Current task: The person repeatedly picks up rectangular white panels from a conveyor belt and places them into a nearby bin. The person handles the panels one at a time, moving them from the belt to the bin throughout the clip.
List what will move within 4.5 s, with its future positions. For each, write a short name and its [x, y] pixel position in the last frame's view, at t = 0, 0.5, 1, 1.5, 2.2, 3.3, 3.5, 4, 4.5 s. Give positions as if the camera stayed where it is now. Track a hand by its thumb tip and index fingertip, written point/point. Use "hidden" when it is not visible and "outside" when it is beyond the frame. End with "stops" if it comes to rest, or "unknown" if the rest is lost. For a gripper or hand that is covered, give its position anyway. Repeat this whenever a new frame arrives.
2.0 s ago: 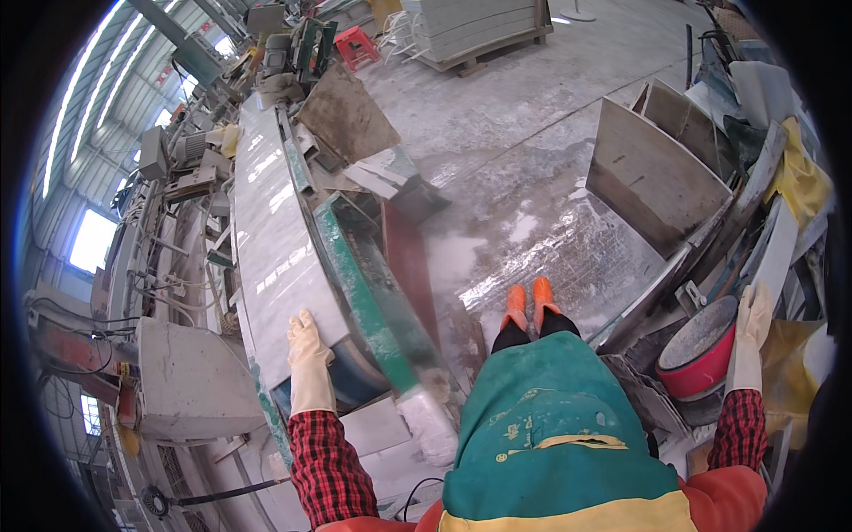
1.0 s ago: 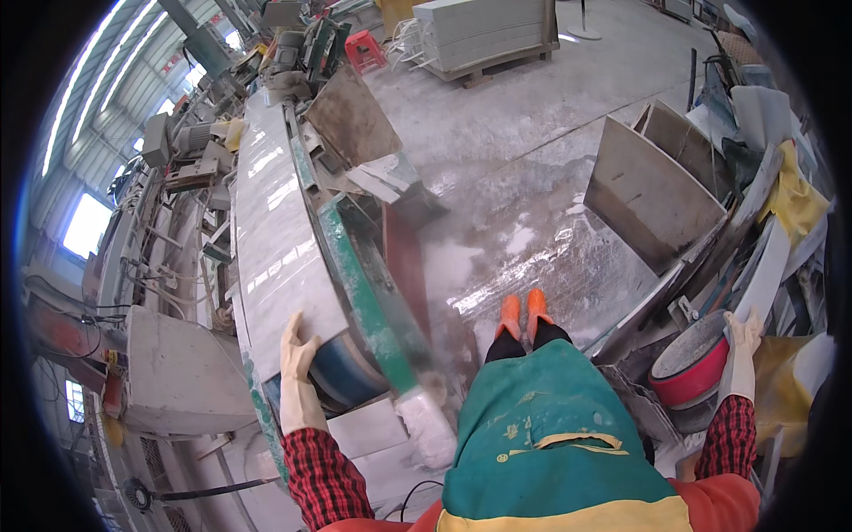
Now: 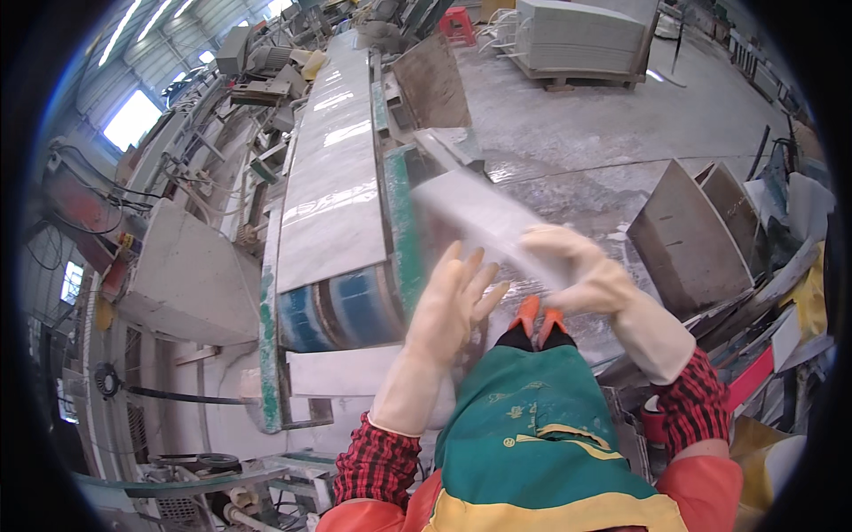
white rectangular stone panel: [487, 226] [329, 307] [330, 294] [332, 296] [334, 268] stops
left hand: [449, 267]/[459, 252] [315, 326]/[321, 320] [315, 307]/[323, 305] [320, 306]/[328, 313] [354, 283]/[347, 271] [420, 269]/[412, 244] stops
right hand: [555, 298]/[530, 249] [510, 289]/[501, 261] [634, 312]/[636, 289] [616, 317]/[617, 297] [759, 349]/[774, 346] [762, 351]/[770, 351] [762, 350]/[770, 351] [758, 353]/[767, 352] [756, 356]/[765, 355]

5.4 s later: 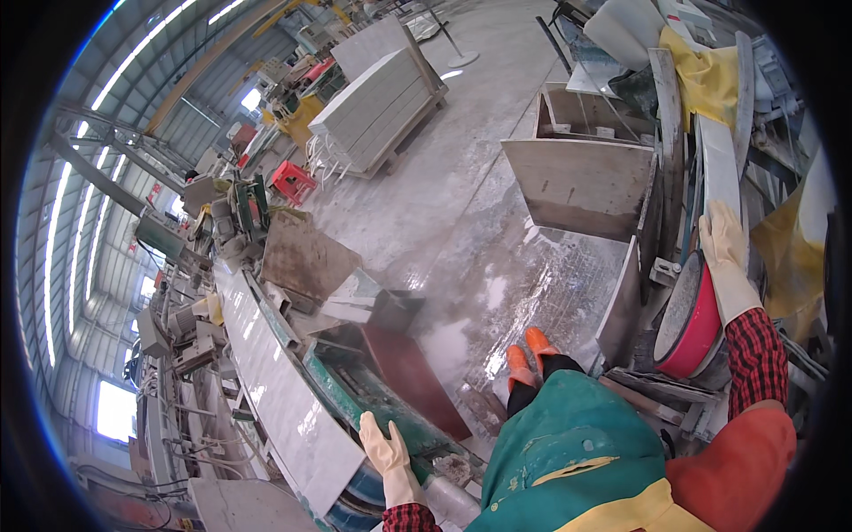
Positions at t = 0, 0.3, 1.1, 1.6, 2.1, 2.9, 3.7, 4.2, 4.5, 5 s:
white rectangular stone panel: [722, 189] [722, 189] [722, 189] [722, 189] [719, 223] [717, 187] [343, 492] [352, 484] [352, 480] [346, 478]
left hand: [389, 425]/[369, 414] [390, 424]/[369, 414] [391, 425]/[370, 414] [391, 424]/[370, 414] [392, 423]/[371, 413] [390, 424]/[370, 416] [356, 498]/[355, 486] [356, 495]/[357, 490] [356, 492]/[356, 487] [348, 490]/[354, 487]
right hand: [709, 218]/[716, 202] [708, 222]/[715, 205] [707, 235]/[713, 216] [707, 242]/[712, 223] [703, 253]/[710, 231] [728, 193]/[725, 189] [401, 466]/[367, 463] [536, 325]/[516, 301] [562, 325]/[549, 299] [558, 333]/[545, 309]

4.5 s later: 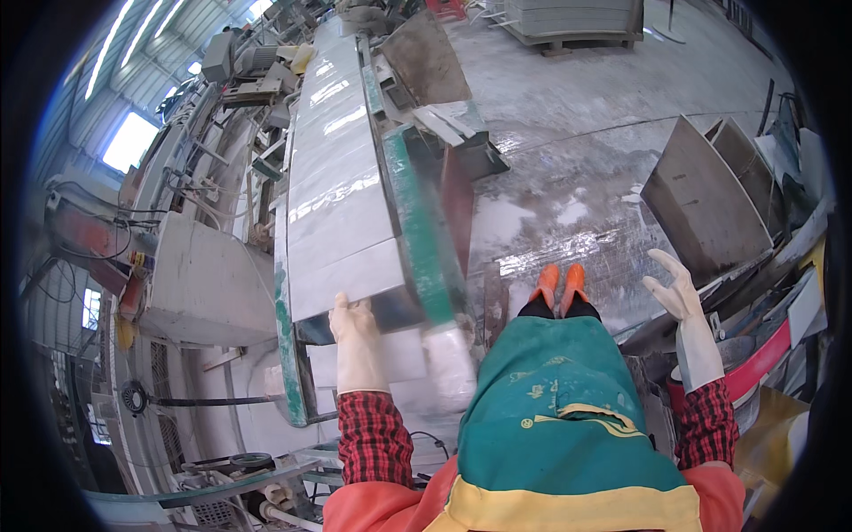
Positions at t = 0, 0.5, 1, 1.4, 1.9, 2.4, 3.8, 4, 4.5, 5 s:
white rectangular stone panel: [347, 279] [348, 274] [348, 278] [350, 253] stops
left hand: [341, 295]/[342, 290] [337, 287]/[345, 288] [333, 299]/[345, 295] [366, 281]/[361, 271] [456, 256]/[444, 227] stops
right hand: [650, 283]/[653, 254] [641, 285]/[644, 258] [676, 291]/[680, 267] [773, 310]/[784, 301] [781, 323]/[791, 325] [787, 317]/[793, 319] [777, 328]/[788, 329] [777, 328]/[787, 330] [775, 332]/[786, 333] [772, 333]/[783, 335]

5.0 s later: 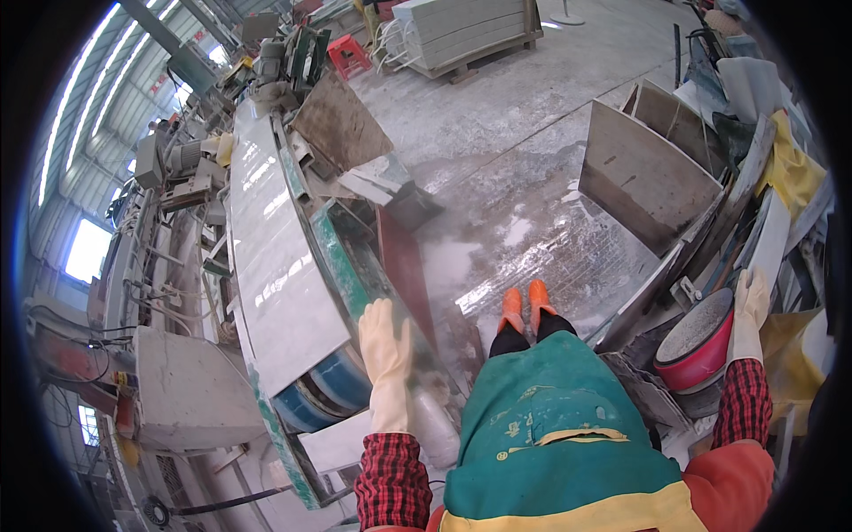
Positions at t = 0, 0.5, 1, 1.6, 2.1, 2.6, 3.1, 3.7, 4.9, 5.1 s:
white rectangular stone panel: [765, 254] [765, 254] [765, 254] [759, 269] [774, 260] [630, 201] [329, 368] [319, 366] hidden hidden
right hand: [747, 272]/[760, 268] [746, 278]/[758, 272] [742, 282]/[755, 276] [739, 290]/[754, 280] [755, 287]/[766, 278] [657, 232]/[654, 184] [395, 365]/[361, 350] [586, 274]/[579, 246] [753, 268]/[767, 265] [751, 257]/[759, 261]

